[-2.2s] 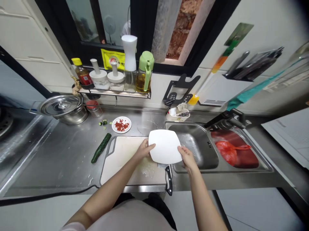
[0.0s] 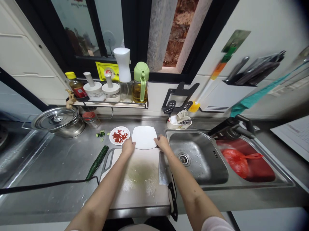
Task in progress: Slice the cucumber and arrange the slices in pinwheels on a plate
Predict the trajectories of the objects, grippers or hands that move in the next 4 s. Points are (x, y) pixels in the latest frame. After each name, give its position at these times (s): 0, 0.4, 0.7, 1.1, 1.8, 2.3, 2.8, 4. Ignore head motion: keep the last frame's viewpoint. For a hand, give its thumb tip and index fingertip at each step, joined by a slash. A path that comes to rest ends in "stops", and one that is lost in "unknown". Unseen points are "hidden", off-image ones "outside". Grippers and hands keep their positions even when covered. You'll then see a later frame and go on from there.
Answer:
dark green cucumber: (98, 162) (98, 162) (96, 161) (94, 161) (113, 176) (117, 179) stops
black-handled cleaver: (168, 180) (168, 180) (163, 180) (163, 183) (166, 183) (158, 180) (146, 183) (139, 181)
left hand: (134, 142)/(132, 138) (115, 151)/(114, 147) (100, 158)/(100, 151) (100, 158)/(98, 151) (119, 178)/(121, 166) (124, 180)/(127, 169) (127, 179)/(132, 170) (127, 177)/(132, 169)
right hand: (155, 138)/(157, 138) (166, 161)/(167, 162) (165, 179)/(170, 178) (167, 184)/(168, 176) (166, 183)/(168, 177) (158, 180)/(159, 179) (149, 182)/(148, 181) (143, 187)/(142, 182)

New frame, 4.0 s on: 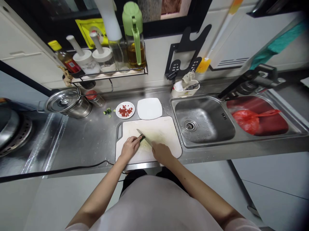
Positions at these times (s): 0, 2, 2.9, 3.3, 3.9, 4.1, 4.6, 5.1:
black-handled cleaver: (148, 141) (146, 139) (146, 140) (144, 137) (145, 139) (143, 136) (150, 140) (156, 138)
left hand: (139, 142)/(142, 136) (139, 141)/(142, 136) (138, 142)/(142, 136) (138, 142)/(142, 136) (139, 142)/(142, 136) (139, 142)/(142, 136) (139, 141)/(140, 133) (137, 131)/(137, 127)
right hand: (154, 147)/(153, 145) (150, 145)/(149, 144) (153, 146)/(150, 145) (150, 144)/(147, 141) (152, 145)/(150, 143) (150, 142)/(147, 140) (155, 145)/(154, 145) (161, 143)/(160, 135)

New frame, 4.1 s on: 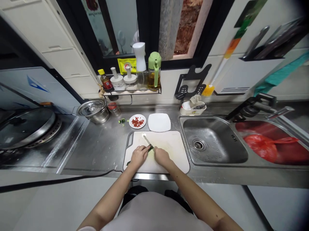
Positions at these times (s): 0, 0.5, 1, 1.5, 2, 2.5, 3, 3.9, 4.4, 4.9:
black-handled cleaver: (152, 146) (158, 151) (164, 149) (166, 152) (168, 151) (167, 150) (166, 149) (157, 150) stops
thin cucumber slice: hidden hidden (155, 142) (155, 144) (139, 137) stops
left hand: (147, 151)/(150, 146) (147, 150)/(149, 143) (147, 140)/(147, 136) (154, 144)/(155, 142) (137, 136)/(137, 135) (135, 135)/(136, 133) (137, 133)/(137, 133) (148, 151)/(151, 148) stops
right hand: (158, 153)/(155, 151) (163, 156)/(161, 156) (168, 155)/(167, 147) (171, 155)/(168, 148) (173, 156)/(172, 149) (173, 155)/(172, 149) (172, 154)/(171, 149) (161, 156)/(161, 156) stops

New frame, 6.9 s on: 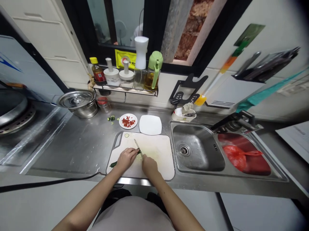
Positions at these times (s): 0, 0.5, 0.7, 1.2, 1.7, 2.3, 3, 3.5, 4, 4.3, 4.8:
black-handled cleaver: (141, 153) (143, 156) (142, 153) (143, 155) (140, 151) (150, 151) (151, 153) (155, 152) stops
thin cucumber slice: hidden hidden hidden hidden hidden (144, 145) (134, 142) (129, 135) stops
left hand: (137, 153)/(140, 150) (137, 153)/(140, 150) (137, 153)/(140, 150) (137, 153)/(140, 150) (137, 154)/(140, 150) (137, 145)/(137, 141) (133, 141)/(133, 140) (126, 136)/(127, 133) (127, 136)/(128, 135) (127, 135)/(128, 134) (133, 150)/(135, 149)
right hand: (146, 160)/(144, 159) (148, 163)/(146, 162) (146, 159)/(144, 158) (148, 163)/(146, 162) (145, 158)/(144, 156) (156, 155)/(154, 149) (158, 159)/(157, 151) (161, 158)/(159, 151) (160, 157)/(158, 151) (160, 158)/(158, 152) (157, 155)/(156, 155)

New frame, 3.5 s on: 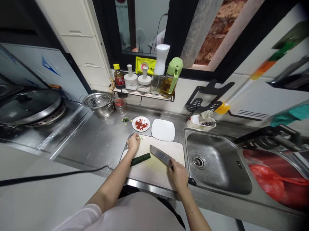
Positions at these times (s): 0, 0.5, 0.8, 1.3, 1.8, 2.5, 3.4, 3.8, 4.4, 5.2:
black-handled cleaver: (166, 159) (165, 159) (165, 159) (165, 158) (154, 158) (153, 161) (151, 157) (153, 162) (151, 160) (155, 167)
left hand: (138, 139)/(138, 136) (138, 138)/(139, 138) (138, 138)/(139, 137) (143, 154)/(145, 153) (146, 157)/(149, 155) stops
right hand: (172, 167)/(170, 159) (170, 166)/(169, 159) (171, 167)/(169, 160) (167, 163)/(166, 163) (158, 165)/(157, 165) (157, 169)/(156, 168) (155, 165)/(153, 164) (158, 171)/(156, 170) (156, 168)/(154, 166) (160, 177)/(158, 175)

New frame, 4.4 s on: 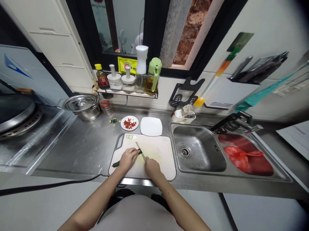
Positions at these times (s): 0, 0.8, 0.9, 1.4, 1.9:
black-handled cleaver: (143, 155) (147, 161) (146, 161) (145, 157) (144, 157)
right hand: (148, 162)/(146, 161) (152, 169)/(150, 168) (152, 168)/(150, 167) (150, 164)/(147, 162) (149, 164)/(147, 162)

